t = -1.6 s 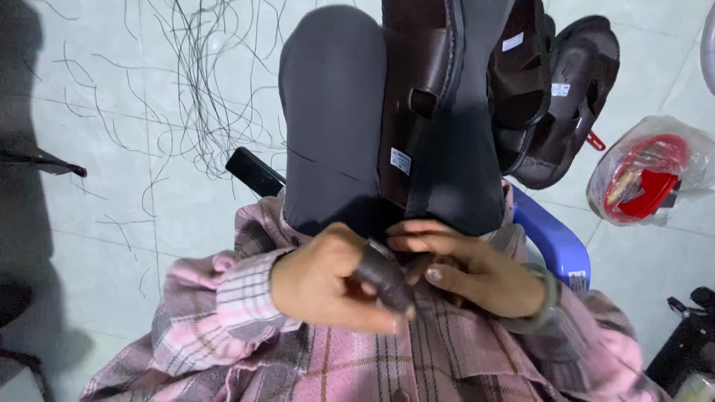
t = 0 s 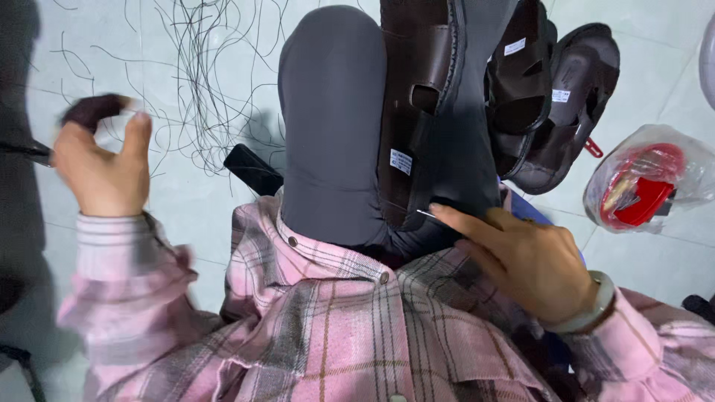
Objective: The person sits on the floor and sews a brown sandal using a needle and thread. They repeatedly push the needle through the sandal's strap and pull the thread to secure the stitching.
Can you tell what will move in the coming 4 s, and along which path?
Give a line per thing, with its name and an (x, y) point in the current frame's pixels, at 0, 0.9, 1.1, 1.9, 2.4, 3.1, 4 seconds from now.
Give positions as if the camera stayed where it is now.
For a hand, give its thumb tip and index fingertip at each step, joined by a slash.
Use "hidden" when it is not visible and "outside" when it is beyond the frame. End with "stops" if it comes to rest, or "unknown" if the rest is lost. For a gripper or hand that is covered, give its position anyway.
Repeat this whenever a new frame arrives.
sewing awl with wooden handle: (445, 220) (441, 211) (445, 219) (440, 217) (487, 236) (464, 227) (666, 195)
black sewing thread: (324, 185) (310, 179) (304, 184) (369, 173) (394, 182) (372, 186) (378, 188)
left hand: (147, 112)/(142, 106) (414, 238)/(410, 181) (409, 233)/(391, 220) (406, 215)/(405, 166) (415, 209)/(434, 185) (385, 213)/(361, 220) (374, 211)/(356, 213)
right hand: (464, 243)/(441, 205) (435, 227)/(446, 214) (433, 232)/(454, 222) (434, 223)/(426, 185) (510, 259)/(483, 203) (429, 226)/(436, 225) (618, 191)/(624, 172)

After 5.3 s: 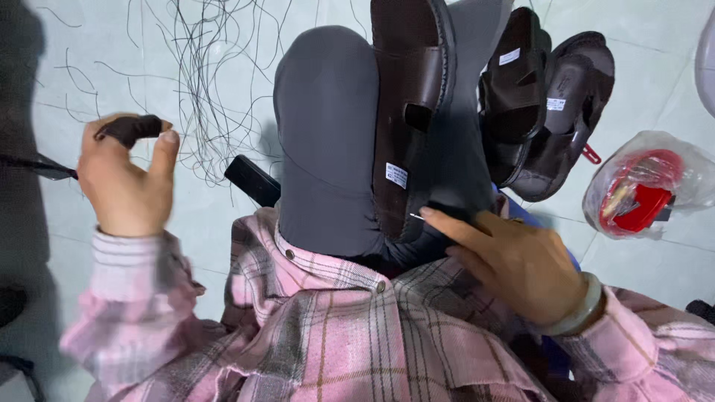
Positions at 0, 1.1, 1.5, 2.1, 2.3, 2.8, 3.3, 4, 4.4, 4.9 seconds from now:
sewing awl with wooden handle: (440, 224) (439, 224) (436, 226) (448, 224) (483, 240) (487, 254) (435, 268) (475, 236) (468, 218) (452, 221)
black sewing thread: (324, 185) (327, 199) (368, 210) (330, 189) (330, 185) (354, 197) (354, 200) (362, 201) (331, 168) (323, 180)
left hand: (180, 134)/(174, 129) (395, 284)/(388, 277) (386, 242)/(357, 244) (393, 236)/(398, 194) (409, 218)/(429, 192) (334, 166)/(319, 161) (402, 271)/(393, 264) (324, 185)/(335, 189) (270, 92)/(275, 122) (201, 130)/(193, 117)
right hand: (457, 250)/(431, 210) (430, 229)/(443, 223) (431, 232)/(421, 194) (452, 243)/(430, 198) (505, 268)/(478, 213) (483, 246)/(470, 252) (441, 256)/(411, 237) (443, 237)/(449, 232) (437, 215)/(460, 232) (467, 242)/(449, 201)

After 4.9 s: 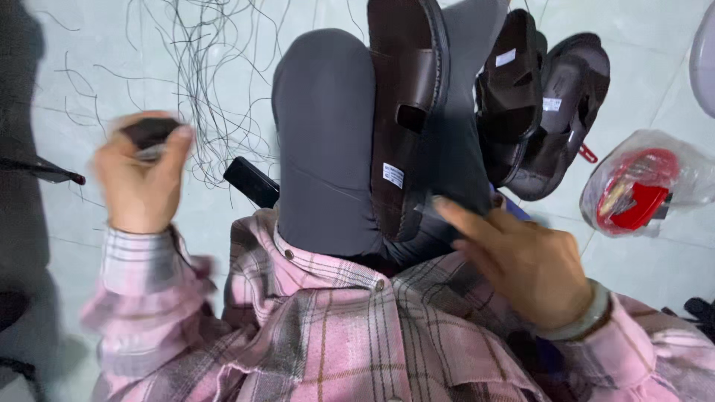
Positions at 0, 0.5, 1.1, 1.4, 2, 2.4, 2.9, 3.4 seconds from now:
brown leather sandal: (403, 112) (408, 113) (410, 122) (415, 134) stops
sewing awl with wooden handle: (449, 222) (445, 220) (437, 224) (438, 233) (434, 234) (476, 254) (487, 247) (428, 297)
black sewing thread: (322, 182) (301, 174) (297, 185) (313, 198) (329, 198) (346, 202) (343, 201) (336, 174)
left hand: (200, 134)/(192, 121) (404, 247)/(382, 193) (393, 239)/(377, 226) (391, 239)/(380, 239) (393, 239)/(387, 214) (401, 230)/(415, 213) (316, 170)/(301, 162) (403, 313)/(405, 303)
right hand: (464, 242)/(446, 202) (463, 236)/(431, 207) (436, 224)/(447, 236) (434, 225)/(443, 240) (425, 239)/(408, 207) (497, 283)/(471, 232) (469, 267)/(475, 254) (432, 271)/(411, 251)

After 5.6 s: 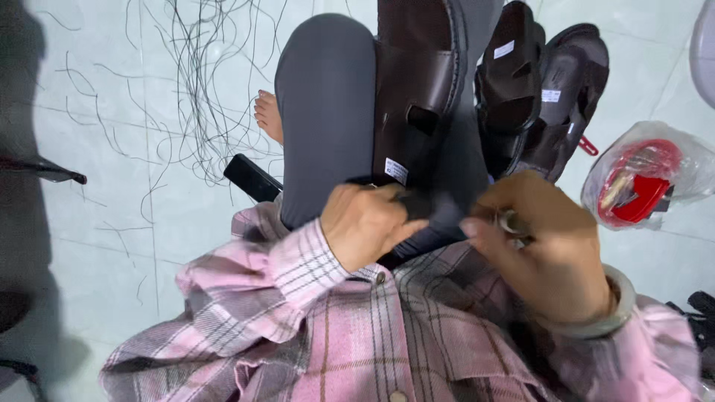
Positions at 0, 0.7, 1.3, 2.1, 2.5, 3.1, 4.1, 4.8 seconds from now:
sewing awl with wooden handle: (507, 222) (446, 214) (436, 213) (460, 229) (480, 283) (477, 211) (485, 226) (457, 230)
black sewing thread: (369, 182) (373, 178) (368, 200) (366, 172) (354, 180) (346, 181) (339, 163) (342, 162)
left hand: (424, 229)/(384, 220) (408, 237)/(384, 186) (401, 229)/(384, 195) (399, 227)/(386, 180) (382, 200)/(341, 216) (367, 217)/(335, 226) (374, 218)/(358, 227) (371, 218)/(355, 226)
right hand: (477, 212)/(486, 208) (456, 231)/(434, 200) (421, 226)/(441, 214) (478, 252)/(446, 195) (497, 293)/(478, 281) (432, 216)/(439, 211) (447, 221)/(447, 219) (437, 210)/(428, 216)

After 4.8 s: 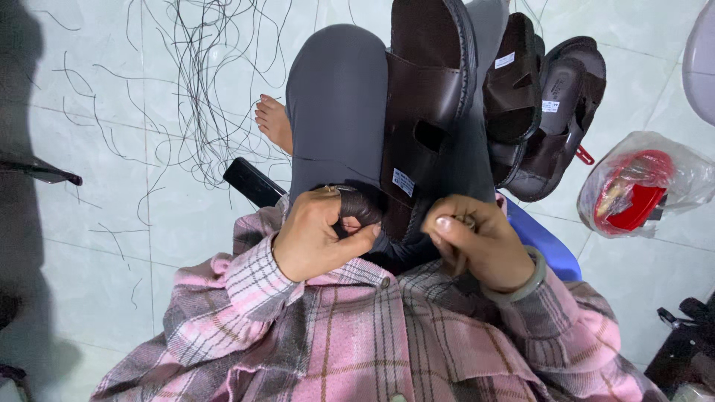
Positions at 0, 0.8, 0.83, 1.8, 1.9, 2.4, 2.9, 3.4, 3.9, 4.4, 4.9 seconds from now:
sewing awl with wooden handle: (461, 240) (468, 229) (474, 233) (452, 217) (447, 218) (459, 222) (446, 223) (450, 220) (568, 278) (481, 222) (472, 228)
black sewing thread: (350, 172) (367, 203) (362, 204) (330, 188) (327, 193) (387, 180) (372, 215) (359, 165) (398, 183) (371, 201) (364, 188)
left hand: (378, 227)/(363, 235) (343, 198)/(346, 187) (333, 191)/(341, 176) (219, 127)/(207, 116) (251, 142)/(236, 132) (420, 242)/(386, 206) (394, 231)/(377, 217) (397, 215)/(390, 194) (414, 210)/(414, 192) (348, 185)/(329, 173) (379, 212)/(345, 222)
right hand: (442, 220)/(432, 225) (464, 228)/(452, 210) (457, 228)/(453, 215) (467, 239)/(450, 204) (462, 241)/(441, 206) (472, 240)/(441, 205) (433, 227)/(452, 208) (434, 226)/(438, 178) (552, 297)/(529, 233) (447, 253)/(467, 224) (453, 218)/(448, 223)

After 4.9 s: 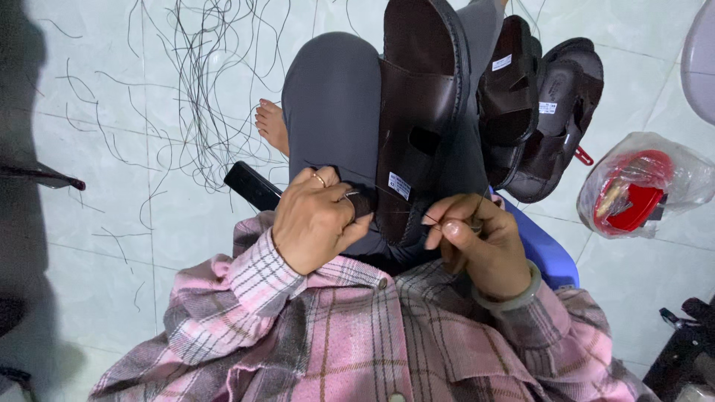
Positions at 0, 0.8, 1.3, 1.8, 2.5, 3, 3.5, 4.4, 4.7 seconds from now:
brown leather sandal: (416, 125) (416, 125) (416, 125) (416, 125) (417, 170) (418, 161) stops
sewing awl with wooden handle: (467, 230) (471, 226) (474, 224) (492, 181) (461, 226) (443, 254) (452, 261) (447, 258) (443, 256)
black sewing thread: (360, 192) (376, 199) (353, 173) (330, 199) (334, 232) (384, 246) (389, 245) (386, 240) (400, 247)
left hand: (375, 215)/(342, 225) (364, 199)/(359, 192) (286, 105)/(287, 115) (185, 142)/(165, 142) (208, 217)/(201, 209) (402, 278)/(403, 178) (406, 273)/(416, 181) (377, 238)/(373, 233) (400, 267)/(394, 250)
right hand: (448, 221)/(443, 226) (538, 202)/(539, 179) (479, 208)/(485, 242) (439, 198)/(487, 90) (434, 246)/(451, 169) (450, 276)/(430, 244) (465, 279)/(433, 245) (435, 261)/(440, 214) (431, 259)/(428, 211)

